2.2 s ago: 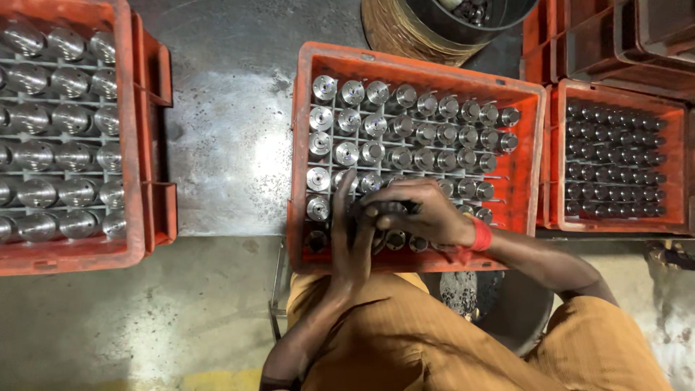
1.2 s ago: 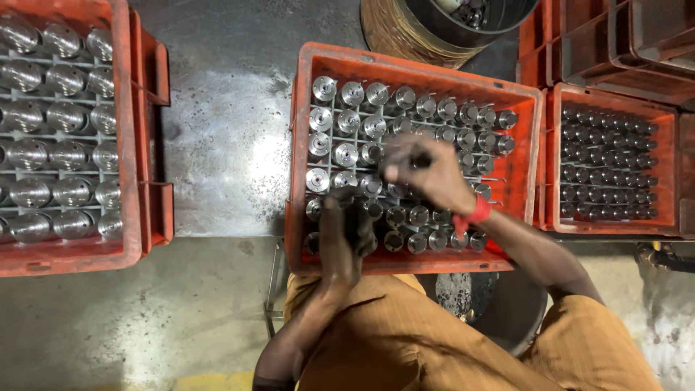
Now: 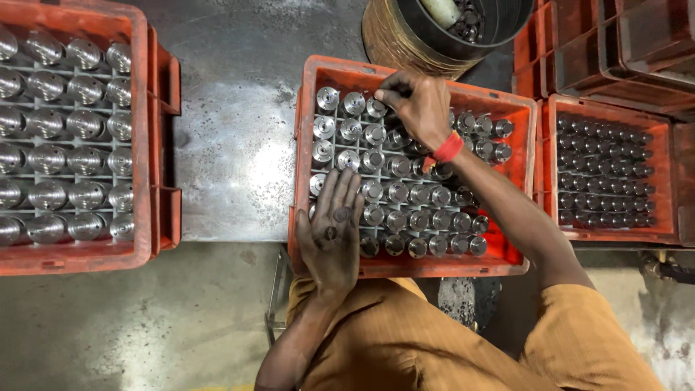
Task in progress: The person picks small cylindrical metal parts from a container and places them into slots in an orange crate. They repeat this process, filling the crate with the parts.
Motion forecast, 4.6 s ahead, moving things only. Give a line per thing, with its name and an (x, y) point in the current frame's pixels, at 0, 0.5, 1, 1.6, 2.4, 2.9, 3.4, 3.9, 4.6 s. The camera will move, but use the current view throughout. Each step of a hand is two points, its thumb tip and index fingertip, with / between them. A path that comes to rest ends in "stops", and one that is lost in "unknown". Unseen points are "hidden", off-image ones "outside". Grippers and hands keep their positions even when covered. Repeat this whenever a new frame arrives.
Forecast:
white plastic cylinder: (440, 10) (440, 10) (440, 10) (440, 10) (440, 10) (440, 10) (440, 10) (440, 10) outside
small round metal cap: (341, 215) (338, 213) (335, 210) (334, 211) (350, 128) stops
small round metal cap: (330, 232) (331, 232) (332, 232) (330, 232) (326, 235) (338, 194) (347, 161) (345, 155) (345, 155)
left hand: (294, 208)/(334, 172) (293, 213)/(340, 170) (298, 211)/(340, 170) (292, 216)/(333, 173) (284, 229)/(327, 174) (303, 221)/(338, 176) (289, 254)/(303, 185) (290, 249)/(302, 181) (276, 226)/(289, 166)
right hand: (381, 94)/(385, 89) (372, 221)/(360, 201) (389, 132)/(385, 123) (364, 150)/(357, 136) (354, 124)/(359, 115) (365, 244)/(350, 236) (354, 160)/(354, 150) (433, 3)/outside (399, 21)/(394, 2)

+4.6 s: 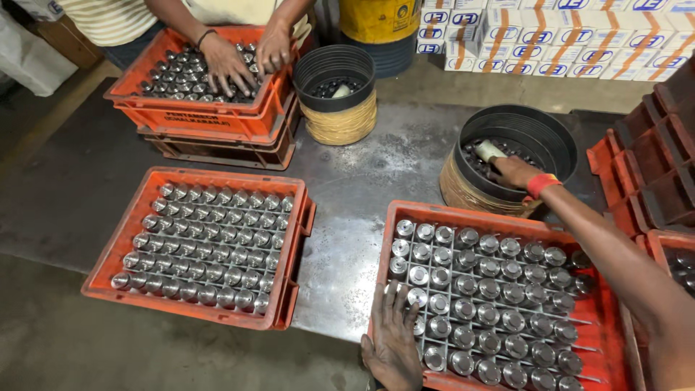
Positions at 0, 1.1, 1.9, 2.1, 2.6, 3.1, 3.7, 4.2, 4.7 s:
white plastic cylinder: (490, 153) (492, 154) (496, 157) (501, 162) (501, 162) (501, 162) (501, 162) hidden hidden
handful of small metal caps: hidden (511, 165) (518, 167) (498, 218) (512, 340) outside outside (514, 375) outside
left hand: (363, 331)/(381, 284) (368, 338)/(388, 304) (398, 322)/(410, 304) (437, 316)/(434, 297) (463, 348)/(472, 333) (339, 125)/(320, 95) (342, 182)/(341, 152) (460, 372)/(487, 360) (407, 387)/(428, 387)
right hand: (482, 178)/(477, 165) (499, 138)/(493, 144) (510, 140)/(501, 148) (493, 206)/(486, 216) (511, 321)/(492, 337) (540, 388)/(538, 385) outside (539, 373)/(529, 365) (465, 352)/(467, 337)

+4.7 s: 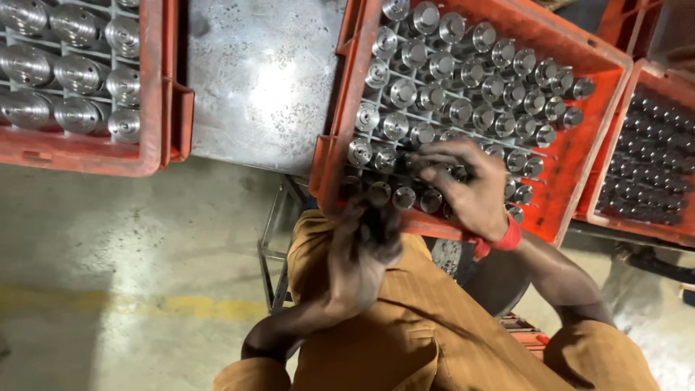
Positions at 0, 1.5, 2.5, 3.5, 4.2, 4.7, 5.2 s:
handful of small metal caps: (376, 226) (336, 237) (350, 240) (316, 241) hidden hidden hidden
small round metal cap: hidden hidden (351, 232) (318, 231) (368, 211) (365, 114) hidden
small round metal cap: hidden hidden (350, 250) (316, 252) (360, 245) (323, 245) (354, 218)
left hand: (351, 213)/(376, 212) (325, 223)/(339, 218) (296, 236)/(349, 179) (248, 253)/(304, 173) (301, 218)/(369, 183) (258, 240)/(317, 164) (293, 198)/(350, 138)
right hand: (423, 176)/(428, 161) (446, 133)/(454, 128) (410, 146)/(415, 133) (394, 158)/(388, 151) (392, 217)/(378, 202) (368, 111)/(381, 99) (384, 226)/(366, 216)

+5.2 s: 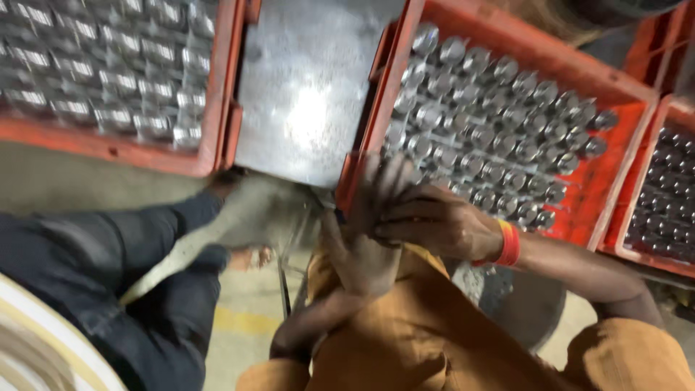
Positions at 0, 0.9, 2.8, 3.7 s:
left hand: (322, 207)/(378, 156) (374, 180)/(341, 145) (328, 119)/(289, 76) (375, 134)/(329, 89)
right hand: (405, 241)/(389, 230) outside outside outside

